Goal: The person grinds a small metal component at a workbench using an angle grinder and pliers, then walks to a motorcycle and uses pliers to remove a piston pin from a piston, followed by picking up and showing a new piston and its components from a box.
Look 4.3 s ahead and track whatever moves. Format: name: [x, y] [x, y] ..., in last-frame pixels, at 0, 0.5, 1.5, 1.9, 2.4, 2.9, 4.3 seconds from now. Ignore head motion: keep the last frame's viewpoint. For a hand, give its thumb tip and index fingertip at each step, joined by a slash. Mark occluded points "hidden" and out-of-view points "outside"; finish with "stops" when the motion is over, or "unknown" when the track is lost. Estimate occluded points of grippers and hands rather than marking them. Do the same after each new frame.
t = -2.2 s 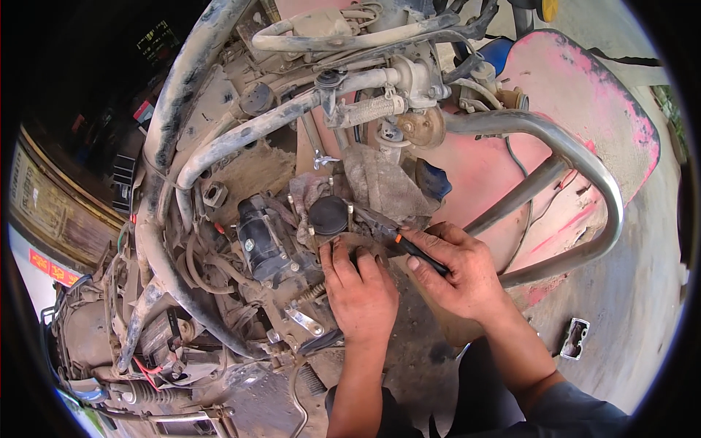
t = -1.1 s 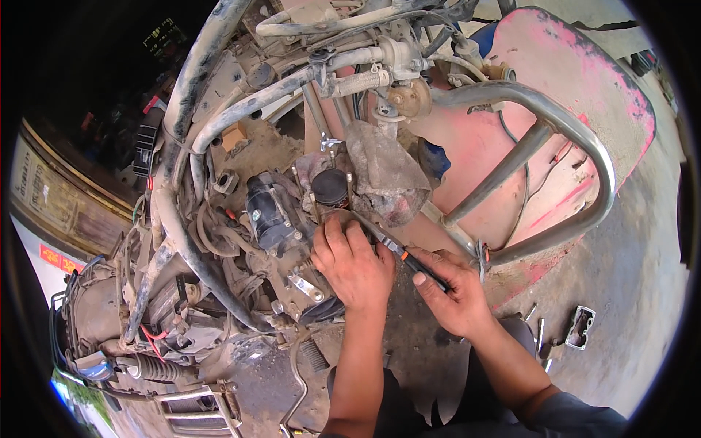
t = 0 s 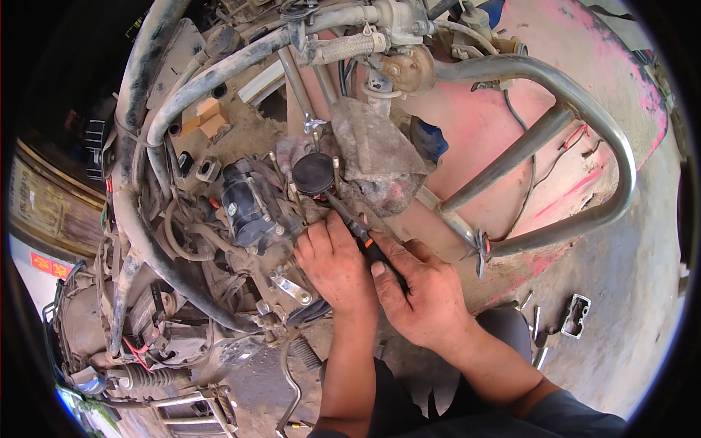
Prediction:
needle-nose pliers with black and orange handles: [364, 237] [362, 237] [357, 235] [352, 224] [396, 257] [401, 266] hidden
left hand: [345, 232]/[330, 213] [347, 232]/[328, 210] [363, 232]/[339, 211] [354, 229]/[335, 212] [354, 225]/[339, 213] [362, 218]/[345, 215] outside
right hand: [384, 269]/[382, 237] [378, 268]/[378, 228] [389, 276]/[381, 228] [377, 265]/[377, 223] [402, 298]/[396, 273] [408, 296]/[396, 281] unknown

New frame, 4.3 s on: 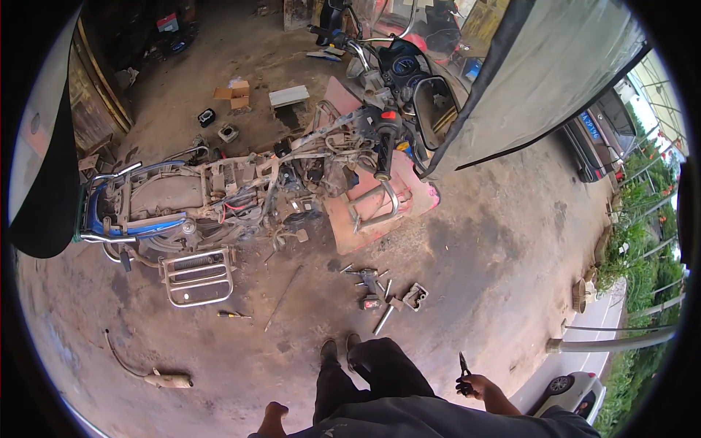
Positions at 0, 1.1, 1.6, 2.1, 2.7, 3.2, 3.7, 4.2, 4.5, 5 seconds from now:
needle-nose pliers with black and orange handles: [464, 369] [544, 290] [516, 179] [475, 98] [341, 72] [272, 95] [267, 132] [280, 129] [296, 151] [303, 161]
left hand: [287, 414]/[284, 416] [426, 322]/[420, 323] [489, 147]/[486, 150] [461, 168]/[464, 173] [373, 98]/[382, 105] [321, 74]/[328, 77] [290, 96]/[297, 97] [292, 93]/[298, 94] [276, 96]/[281, 96] [279, 98]/[284, 96]
right hand: [462, 377]/[457, 381] [543, 299]/[542, 302] [540, 215]/[540, 218] [480, 102]/[482, 103] [349, 69]/[349, 72] [280, 88]/[282, 92] [269, 126]/[270, 127] [283, 126]/[283, 128] [297, 147]/[297, 149] [305, 159]/[305, 159]

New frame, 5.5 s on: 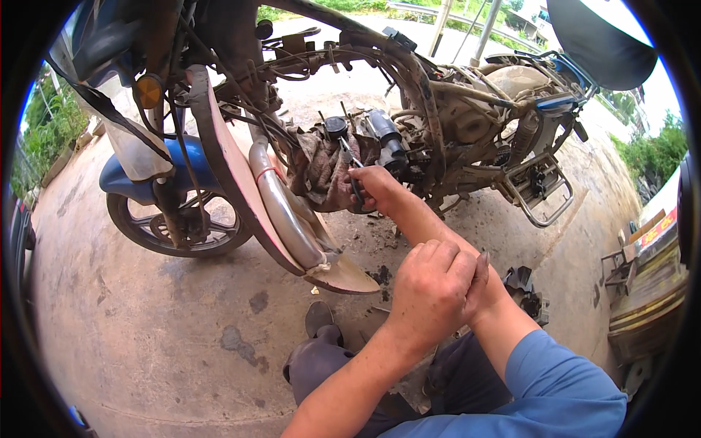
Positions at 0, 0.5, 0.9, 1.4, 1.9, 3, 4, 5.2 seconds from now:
needle-nose pliers with black and orange handles: [355, 166] [354, 166] [367, 181] [357, 169] [346, 157] [405, 185] [591, 415] outside
old dark-topped piston: [335, 127] [335, 127] [335, 127] [335, 127] [334, 127] [374, 128] [626, 382] [569, 340]
left hand: [480, 257]/[465, 271] [456, 248]/[442, 263] [446, 241]/[432, 260] [451, 239]/[438, 257] [446, 234]/[431, 255] [431, 217]/[419, 234] [609, 398]/[620, 354] [581, 343]/[575, 340]
right hand: [350, 171]/[347, 180] [347, 180]/[347, 194] [363, 196]/[359, 202] [354, 172]/[353, 185] [340, 176]/[343, 179] [401, 204]/[401, 213] [590, 425]/[601, 420] outside

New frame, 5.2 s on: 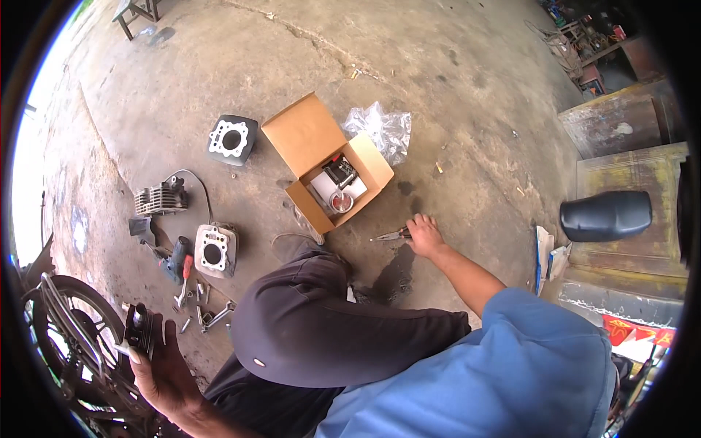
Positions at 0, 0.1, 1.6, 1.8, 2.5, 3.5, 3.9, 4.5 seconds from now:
old dark-topped piston: [140, 331] [142, 324] outside outside [132, 434] [133, 428] [138, 436] [141, 437]
new shiny steel piston pin: hidden hidden [147, 330] [146, 341] [155, 363] [155, 344] [155, 356] [149, 355]
small clear plastic pin wrapper: hidden hidden [140, 319] [139, 329] [156, 351] [158, 335] [154, 348] [146, 346]
left hand: [132, 359]/[131, 317] [132, 352]/[133, 312] [165, 426]/[127, 382] [166, 420]/[126, 381] [180, 417]/[126, 378] [177, 410]/[128, 371] [191, 416]/[121, 381] [195, 414]/[120, 388]
right hand: [409, 239]/[410, 228] [404, 228]/[403, 218] [136, 318]/[130, 315] [137, 334]/[130, 325] [158, 369]/[140, 349] [159, 358]/[142, 326] [162, 369]/[139, 339] [162, 368]/[132, 338]

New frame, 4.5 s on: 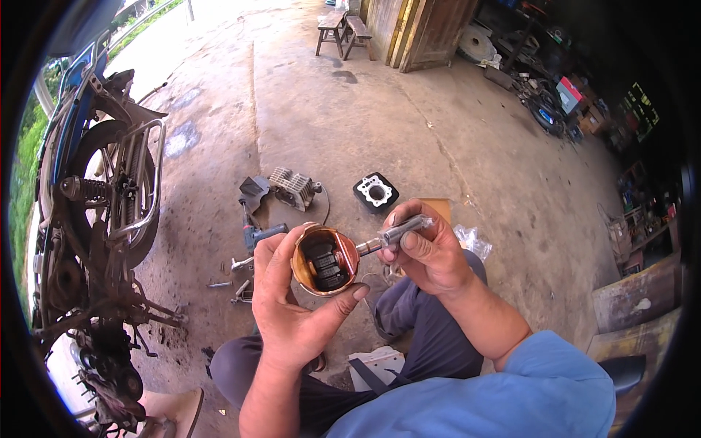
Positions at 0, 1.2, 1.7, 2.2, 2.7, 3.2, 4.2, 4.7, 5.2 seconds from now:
old dark-topped piston: [325, 261] [346, 290] stops
new shiny steel piston pin: [403, 229] [413, 222] [363, 249] [352, 278] [355, 279] [363, 290] [350, 276] hidden hidden
small clear plastic pin wrapper: [421, 221] [409, 212] [354, 241] [345, 276] [338, 266] [353, 275] [349, 272] [345, 275] [351, 279]
left hand: [362, 291]/[308, 230] [346, 305]/[333, 286] [335, 252]/[334, 235] [335, 279]/[335, 277] [343, 274]/[343, 259] [344, 271]/[346, 268] [354, 285]/[349, 266] [344, 284]/[344, 268] [346, 283]/[343, 280]
right hand: [408, 239]/[394, 215] [411, 227]/[401, 213] [369, 257]/[356, 245] [363, 279]/[361, 271] [358, 265]/[357, 264] [358, 265]/[354, 263] [361, 270]/[361, 266] [358, 277]/[352, 269] [362, 281]/[362, 273]

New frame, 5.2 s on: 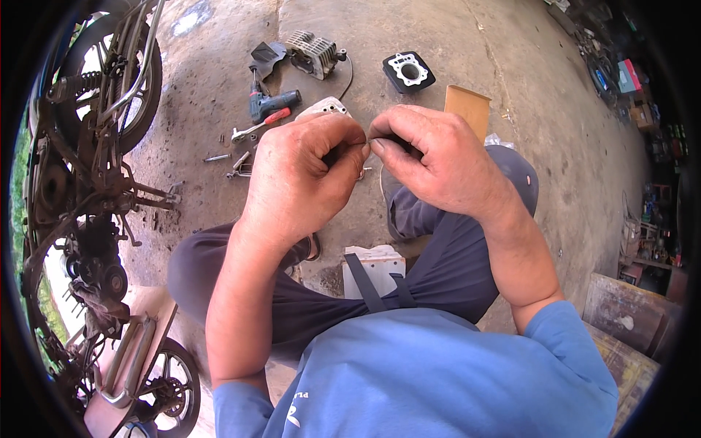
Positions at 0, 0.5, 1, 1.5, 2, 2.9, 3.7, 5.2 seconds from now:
old dark-topped piston: [356, 171] [356, 171] [356, 171] [356, 171] [356, 171] [356, 171] [356, 171] [270, 61]
new shiny steel piston pin: hidden hidden [357, 139] [356, 126] [385, 107] [544, 194] [491, 158] [365, 76]
small clear plastic pin wrapper: [367, 143] [372, 165] [342, 132] [348, 109] [379, 128] [460, 169] hidden hidden
left hand: [358, 148]/[355, 142] [357, 154]/[356, 150] [313, 98]/[313, 99] [328, 105]/[327, 104] [342, 91]/[359, 97] [449, 165]/[447, 160] [348, 197]/[330, 171] [228, 101]/[293, 73]
right hand: [381, 148]/[383, 136] [384, 130]/[375, 139] [376, 153]/[368, 145] [369, 140]/[355, 113] [400, 117]/[402, 93] [551, 184]/[542, 180] [493, 161]/[488, 152] [370, 98]/[392, 48]

